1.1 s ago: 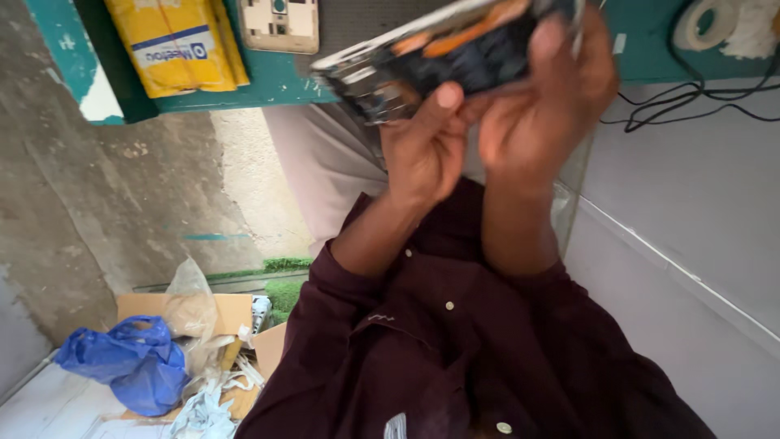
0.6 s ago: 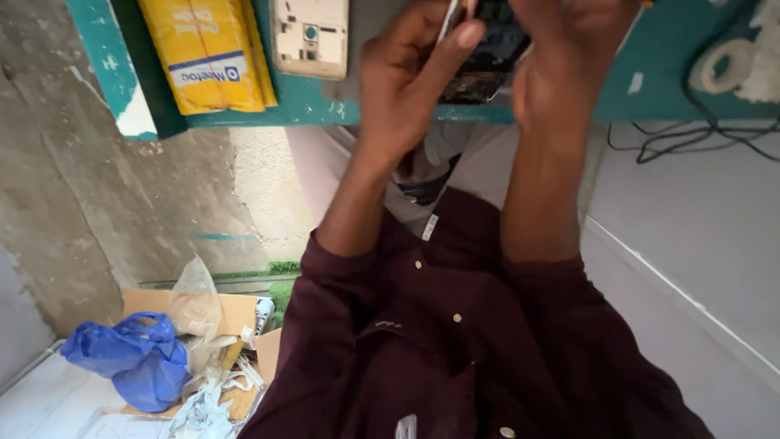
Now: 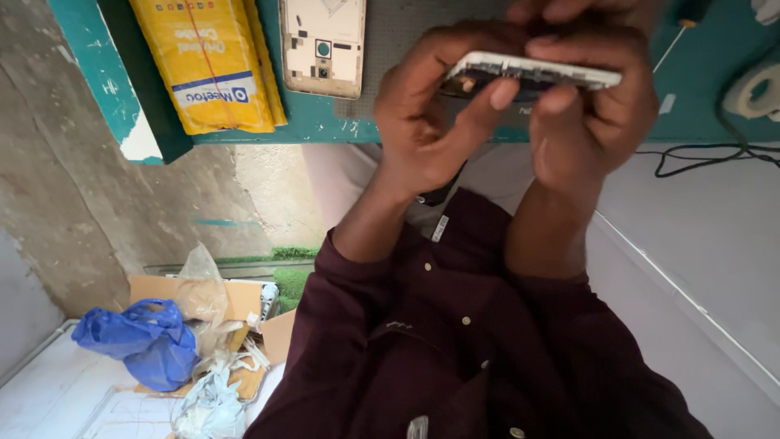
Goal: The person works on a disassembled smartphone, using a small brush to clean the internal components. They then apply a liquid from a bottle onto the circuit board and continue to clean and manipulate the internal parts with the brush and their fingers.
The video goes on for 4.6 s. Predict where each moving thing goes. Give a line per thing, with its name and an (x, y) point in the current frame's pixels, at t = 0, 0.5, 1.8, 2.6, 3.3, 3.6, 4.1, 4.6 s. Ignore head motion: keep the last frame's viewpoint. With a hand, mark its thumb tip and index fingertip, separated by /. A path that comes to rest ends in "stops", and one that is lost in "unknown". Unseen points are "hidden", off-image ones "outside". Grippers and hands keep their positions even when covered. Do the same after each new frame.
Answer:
disassembled smartphone: (534, 73) (534, 101) (529, 74) (530, 76) (528, 65) (531, 75) (546, 63) (539, 77)
left hand: (509, 83)/(501, 42) (512, 106)/(509, 72) (496, 89)/(501, 54) (505, 85)/(508, 59) (504, 87)/(504, 64) (491, 91)/(502, 67) (492, 81)/(505, 45) (491, 72)/(483, 14)
right hand: (553, 105)/(545, 48) (560, 131)/(541, 80) (524, 86)/(545, 48) (537, 90)/(554, 40) (531, 87)/(556, 31) (512, 93)/(545, 47) (531, 70)/(565, 43) (597, 41)/(625, 8)

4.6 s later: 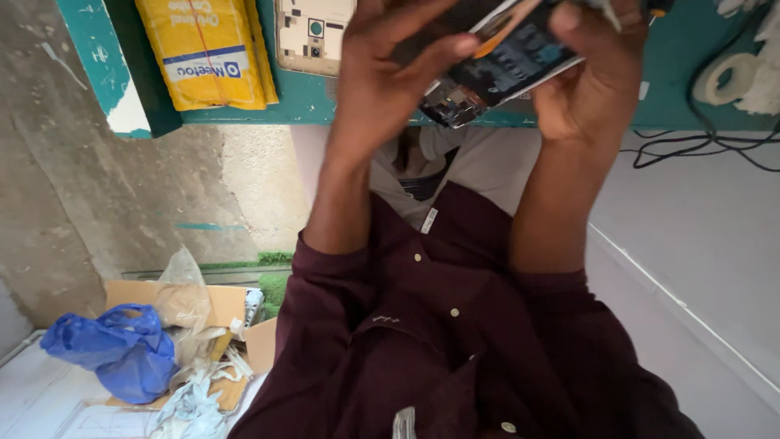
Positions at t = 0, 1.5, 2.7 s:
disassembled smartphone: (512, 51) (484, 44) (483, 37)
left hand: (470, 47)/outside (477, 42)/(441, 40) (471, 41)/(437, 44)
right hand: (560, 17)/outside (527, 12)/outside (527, 20)/outside

